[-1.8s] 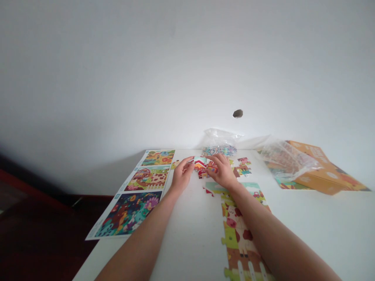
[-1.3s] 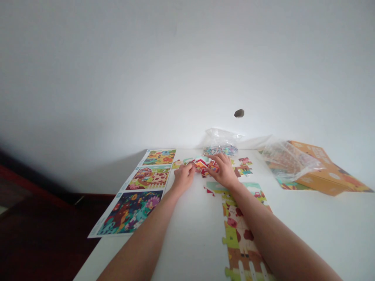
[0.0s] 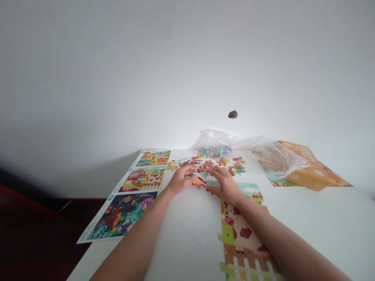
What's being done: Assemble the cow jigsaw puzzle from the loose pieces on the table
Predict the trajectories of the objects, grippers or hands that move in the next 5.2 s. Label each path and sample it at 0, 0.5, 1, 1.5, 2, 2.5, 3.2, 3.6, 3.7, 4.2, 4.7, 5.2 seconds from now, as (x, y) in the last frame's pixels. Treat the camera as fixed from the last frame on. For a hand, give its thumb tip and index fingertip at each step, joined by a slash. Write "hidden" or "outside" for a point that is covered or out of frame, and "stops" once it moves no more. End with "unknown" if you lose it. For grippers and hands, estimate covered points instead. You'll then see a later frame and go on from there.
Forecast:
left hand: (198, 177)/(196, 174) (199, 179)/(198, 179) (199, 184)/(201, 182) (201, 191)/(203, 188) (201, 192)/(206, 179) (200, 192)/(205, 184) (187, 170)/(184, 165) (183, 166)/(182, 164) (181, 165)/(180, 163) (199, 179)/(202, 173) (194, 175)/(196, 168) (193, 174)/(194, 165)
right hand: (208, 187)/(205, 172) (204, 190)/(203, 178) (203, 189)/(202, 179) (208, 190)/(206, 179) (208, 192)/(202, 182) (209, 199)/(200, 190) (209, 194)/(203, 189) (209, 193)/(204, 189) (209, 193)/(204, 189) (220, 176)/(218, 172) (220, 176)/(218, 167) (217, 177)/(216, 172)

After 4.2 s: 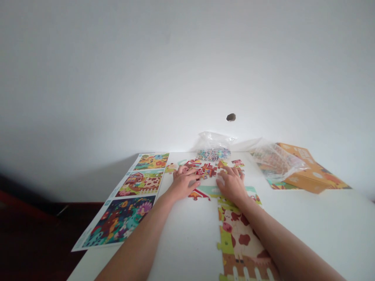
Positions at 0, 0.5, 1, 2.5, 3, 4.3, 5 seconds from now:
red puzzle piece with white barn window: (200, 172) (195, 173) (194, 172) (192, 173) hidden hidden hidden
left hand: (198, 182)/(201, 176) (193, 178)/(195, 171) (192, 177)/(193, 168) (191, 176)/(196, 170) (196, 183)/(202, 179) (202, 183)/(202, 167) (203, 183)/(201, 170)
right hand: (219, 179)/(217, 175) (219, 179)/(217, 170) (216, 180)/(215, 175) (216, 179)/(215, 178) (219, 179)/(214, 177) (212, 180)/(211, 172) (213, 179)/(211, 168)

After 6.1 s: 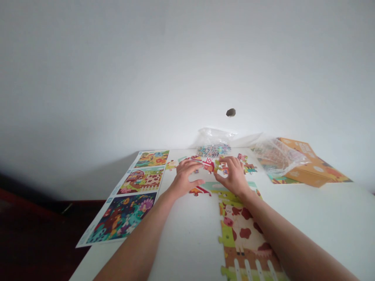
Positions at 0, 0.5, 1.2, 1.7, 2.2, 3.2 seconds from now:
red barn puzzle piece with green edge: (210, 165) (214, 164) (220, 163) (210, 173) stops
left hand: (205, 182)/(205, 167) (215, 196)/(219, 196) (204, 178)/(206, 164) (202, 178)/(203, 166) (205, 180)/(205, 168) (198, 176)/(202, 168)
right hand: (217, 172)/(219, 162) (239, 152)/(239, 155) (227, 171)/(231, 161) (219, 180)/(220, 168) stops

